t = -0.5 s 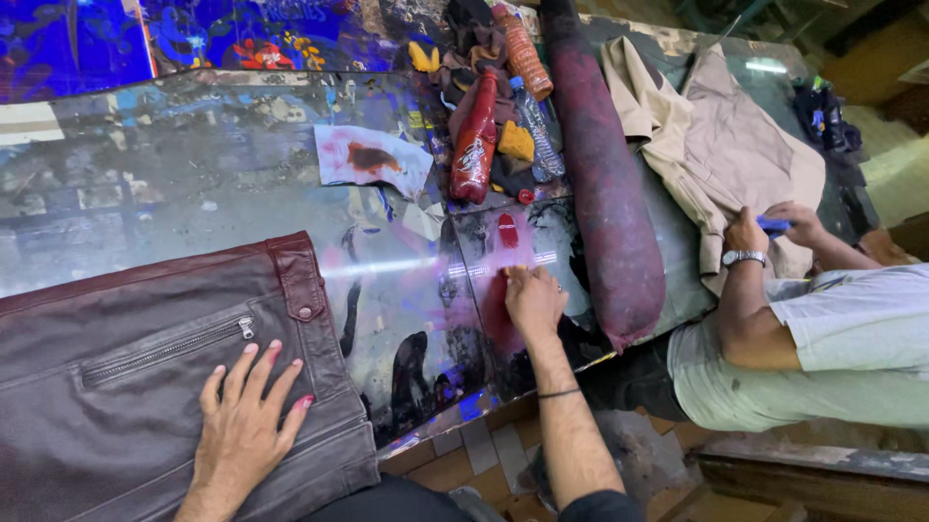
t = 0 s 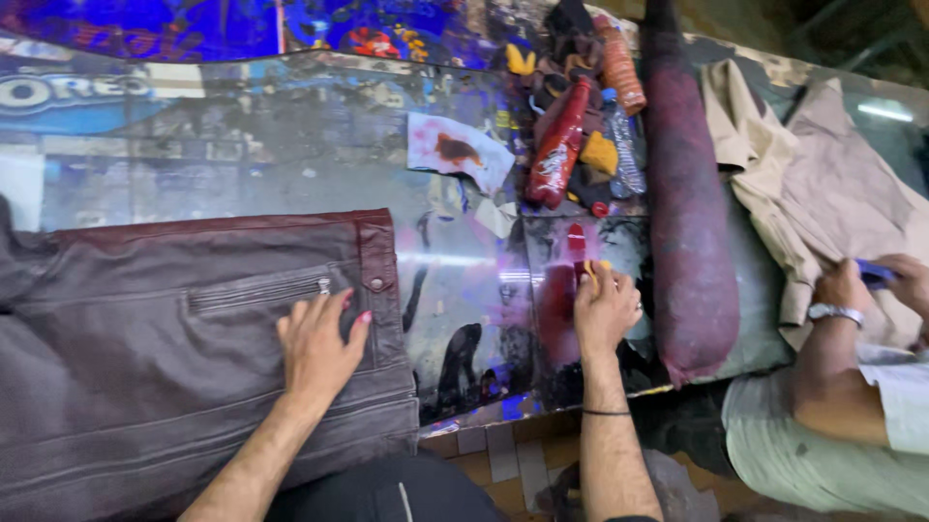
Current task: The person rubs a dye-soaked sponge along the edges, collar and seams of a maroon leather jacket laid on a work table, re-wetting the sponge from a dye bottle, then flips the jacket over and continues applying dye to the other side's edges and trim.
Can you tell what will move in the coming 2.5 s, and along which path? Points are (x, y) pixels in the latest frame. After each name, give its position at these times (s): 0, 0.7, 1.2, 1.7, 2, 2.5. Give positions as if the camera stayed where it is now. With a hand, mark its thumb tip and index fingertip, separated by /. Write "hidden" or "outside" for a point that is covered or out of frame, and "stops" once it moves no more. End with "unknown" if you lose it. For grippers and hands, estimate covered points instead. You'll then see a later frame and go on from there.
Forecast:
small yellow dye-soaked sponge: (592, 270) (411, 295) (391, 263) (387, 292) (384, 264) (390, 258)
left hand: (366, 321)/(351, 296) (362, 277)/(366, 242) (354, 275)/(362, 222) (359, 264)/(363, 206) (354, 251)/(359, 192) (351, 258)/(361, 204)
right hand: (580, 281)/(589, 269) (422, 316)/(411, 302) (401, 288)/(381, 285) (401, 306)/(382, 298) (393, 285)/(376, 275) (399, 278)/(381, 270)

